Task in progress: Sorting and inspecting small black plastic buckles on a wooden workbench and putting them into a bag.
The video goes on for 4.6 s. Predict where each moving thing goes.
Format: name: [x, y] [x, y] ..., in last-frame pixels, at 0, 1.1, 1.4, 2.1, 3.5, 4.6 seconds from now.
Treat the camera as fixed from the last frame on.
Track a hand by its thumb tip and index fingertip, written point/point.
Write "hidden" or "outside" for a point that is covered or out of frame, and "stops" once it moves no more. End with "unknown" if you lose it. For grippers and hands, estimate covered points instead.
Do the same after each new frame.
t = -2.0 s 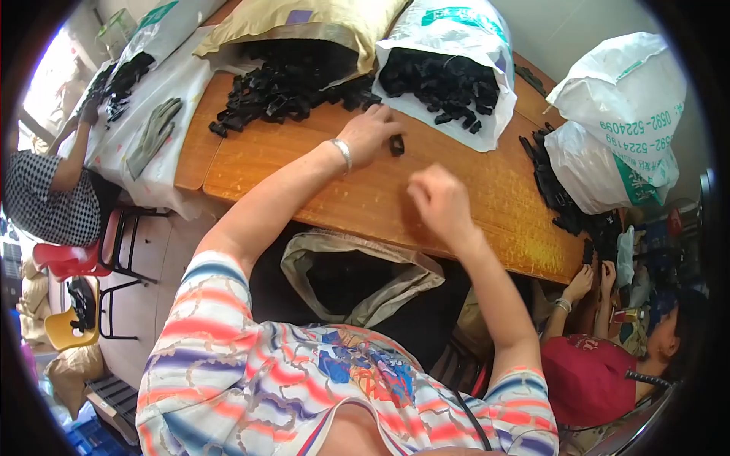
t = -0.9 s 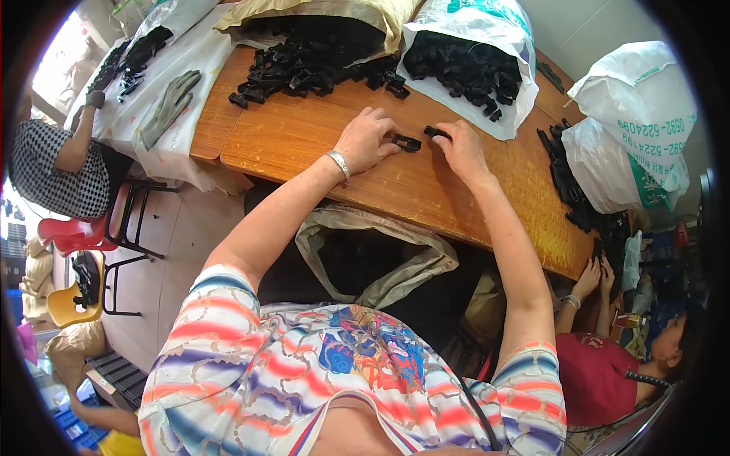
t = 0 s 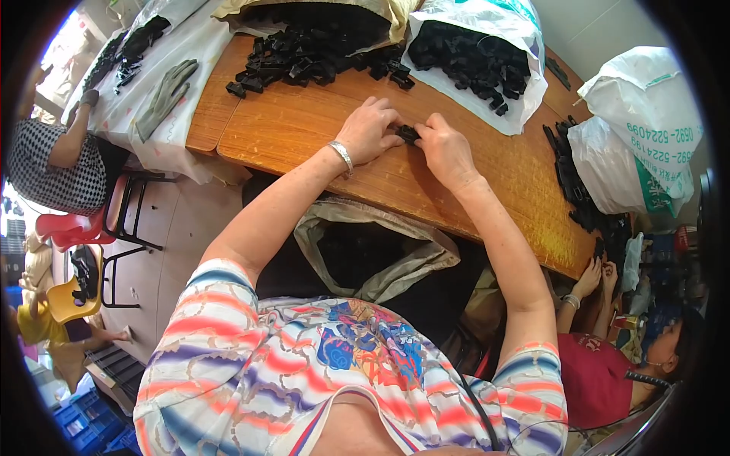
heap of black plastic buckles: [470, 63] [470, 63] [470, 63] [457, 80] [451, 122] [448, 105]
left hand: [397, 138]/[396, 124] [395, 88]/[402, 72] [394, 89]/[403, 74] [447, 50]/[443, 38] [458, 83]/[461, 68] [357, 146]/[363, 123]
right hand: [420, 141]/[418, 133] [385, 243]/[382, 230] [440, 164]/[440, 153] [498, 54]/[501, 47] [470, 88]/[471, 74] [474, 157]/[476, 143]

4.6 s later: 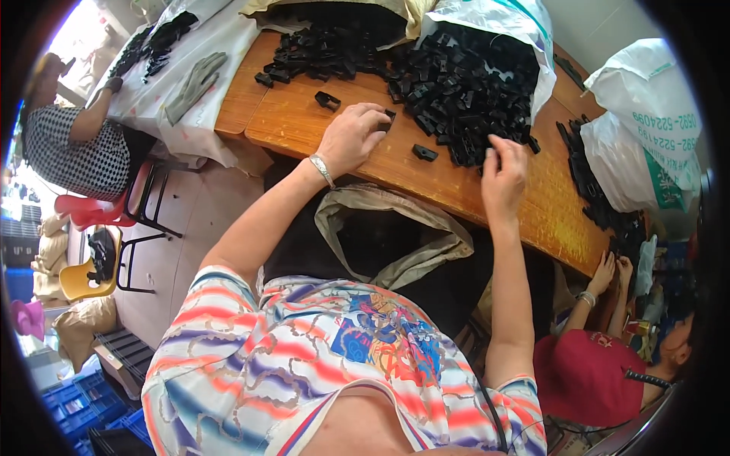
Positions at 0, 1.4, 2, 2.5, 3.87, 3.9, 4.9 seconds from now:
black plastic buckle frame: [388, 116] [407, 152] [403, 149] [402, 150] hidden hidden hidden
black plastic buckle frame: [327, 100] [327, 100] [327, 100] [327, 100] [417, 172] [418, 172] [406, 162]
black plastic buckle insert: hidden hidden hidden hidden [442, 156] [441, 155] [415, 167]
left hand: [381, 135]/[387, 114] [398, 155]/[407, 139] [402, 159]/[404, 145] [402, 158]/[403, 142] [408, 173]/[428, 161] [406, 170]/[430, 163] [405, 173]/[407, 157]
right hand: [491, 149]/[493, 136] [427, 156]/[429, 142] [417, 157]/[416, 145] [416, 164]/[412, 143] [445, 167]/[451, 153] [443, 166]/[449, 151] [426, 186]/[421, 156]

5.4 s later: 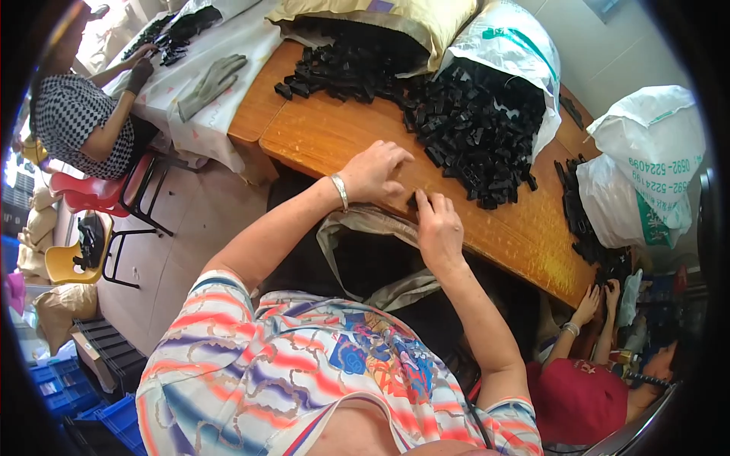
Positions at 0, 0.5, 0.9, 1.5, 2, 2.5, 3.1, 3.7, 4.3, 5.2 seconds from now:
black plastic buckle frame: hidden [398, 126] [405, 178] [404, 177] [401, 175] [382, 235] hidden hidden hidden hidden
black plastic buckle insert: hidden hidden [426, 148] [418, 167] [411, 178] hidden hidden hidden hidden hidden
black plastic buckle frame: hidden hidden hidden hidden hidden hidden hidden [373, 153] [393, 157] [375, 177]
black plastic buckle insert: hidden hidden hidden hidden hidden [453, 188] [453, 188] [449, 195] [396, 175] [389, 179]
left hand: [397, 184]/[409, 159] [403, 136]/[392, 130] [393, 177]/[406, 166] [390, 179]/[395, 165] [391, 180]/[395, 166] [326, 119]/[328, 101] [350, 108]/[342, 87] [361, 154]/[368, 140] [375, 174]/[387, 156] [371, 188]/[370, 171]
right hand: [421, 214]/[420, 189] [427, 204]/[427, 198] [426, 156]/[432, 153] [428, 166]/[421, 155] [413, 184]/[415, 175] [389, 244]/[392, 231] [426, 222]/[426, 217] [452, 196]/[457, 189] [398, 182]/[395, 166] [389, 183]/[389, 168]

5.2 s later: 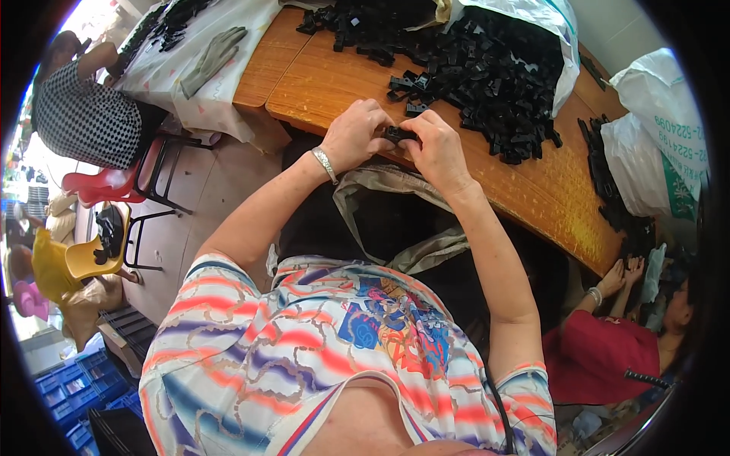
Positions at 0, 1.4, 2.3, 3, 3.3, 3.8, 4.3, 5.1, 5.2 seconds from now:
black plastic buckle insert: hidden [465, 123] [458, 136] [437, 142] hidden hidden hidden hidden hidden
black plastic buckle frame: hidden [421, 110] [433, 127] [433, 127] [433, 127] [433, 127] [435, 143] [431, 144] [427, 141]
black plastic buckle insert: hidden hidden hidden hidden hidden hidden [485, 139] [454, 142] [443, 145]
left hand: [388, 146]/[387, 129] [413, 111]/[413, 101] [412, 144]/[415, 128] [413, 143]/[416, 130] [408, 149]/[410, 133] [425, 124]/[435, 109] [430, 140]/[428, 134] [420, 149]/[421, 133] [419, 149]/[422, 133]
right hand: [407, 140]/[406, 124] [469, 130]/[469, 117] [458, 144]/[460, 127] [435, 149]/[436, 132] [429, 152]/[424, 134] [422, 206]/[424, 190] [484, 147]/[487, 133] [455, 150]/[459, 135] [444, 151]/[445, 137]

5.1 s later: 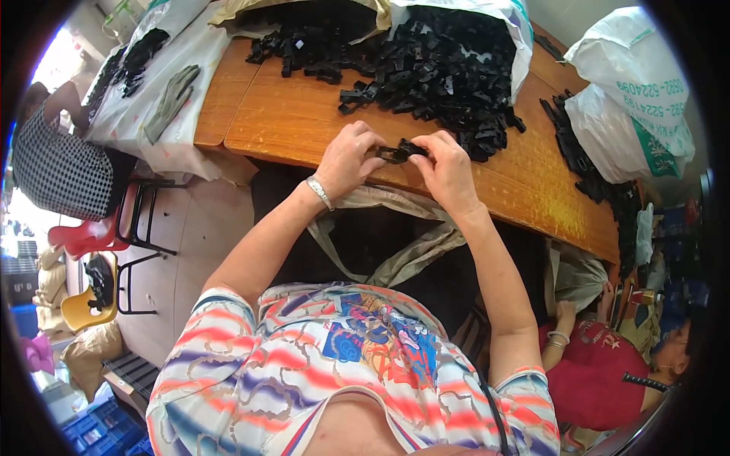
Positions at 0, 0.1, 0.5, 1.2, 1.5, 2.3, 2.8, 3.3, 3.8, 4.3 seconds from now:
black plastic buckle frame: hidden hidden hidden [354, 109] [390, 144] [389, 154] [386, 153] [385, 154] [383, 154] hidden
black plastic buckle insert: hidden hidden hidden hidden [459, 137] [423, 156] [401, 151] hidden hidden hidden
left hand: [380, 162]/[380, 145] [379, 162]/[380, 144] [376, 158]/[378, 145] [359, 122]/[353, 118] [386, 155]/[387, 143] [374, 159]/[376, 141] [376, 160]/[376, 145] [375, 160]/[375, 147] [374, 157]/[374, 142] [351, 106]/[349, 99]
right hand: [415, 156]/[417, 140] [404, 159]/[403, 145] [392, 169]/[390, 150] [444, 165]/[447, 155] [454, 142]/[461, 133] [432, 151]/[438, 142] [402, 158]/[403, 146] [396, 167]/[396, 144] [398, 166]/[395, 152] [436, 189]/[437, 183]

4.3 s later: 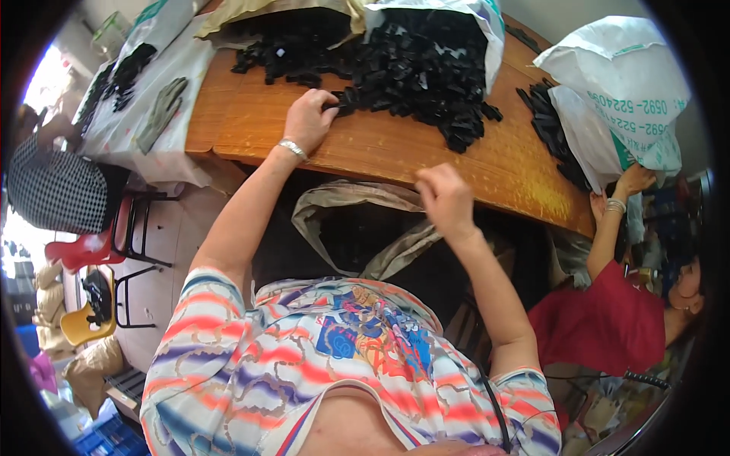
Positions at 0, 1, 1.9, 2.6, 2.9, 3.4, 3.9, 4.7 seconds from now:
black plastic buckle frame: [331, 105] [362, 138] [364, 145] hidden hidden hidden hidden hidden
black plastic buckle frame: hidden hidden hidden hidden hidden [395, 116] [386, 147] [380, 146]
black plastic buckle insert: hidden hidden hidden hidden [465, 143] [426, 153] [412, 152] [388, 148]
left hand: [335, 109]/[333, 102] [354, 142]/[352, 126] [361, 150]/[360, 137] [396, 121]/[391, 108] [397, 125]/[398, 116] [398, 121]/[391, 111] [378, 138]/[374, 133] [373, 153]/[374, 141]
right hand: [421, 183]/[421, 176] [437, 156]/[435, 141] [375, 156]/[370, 135] [456, 157]/[455, 150] [461, 146]/[468, 138] [413, 154]/[425, 144] [414, 155]/[413, 144] [395, 153]/[389, 140]

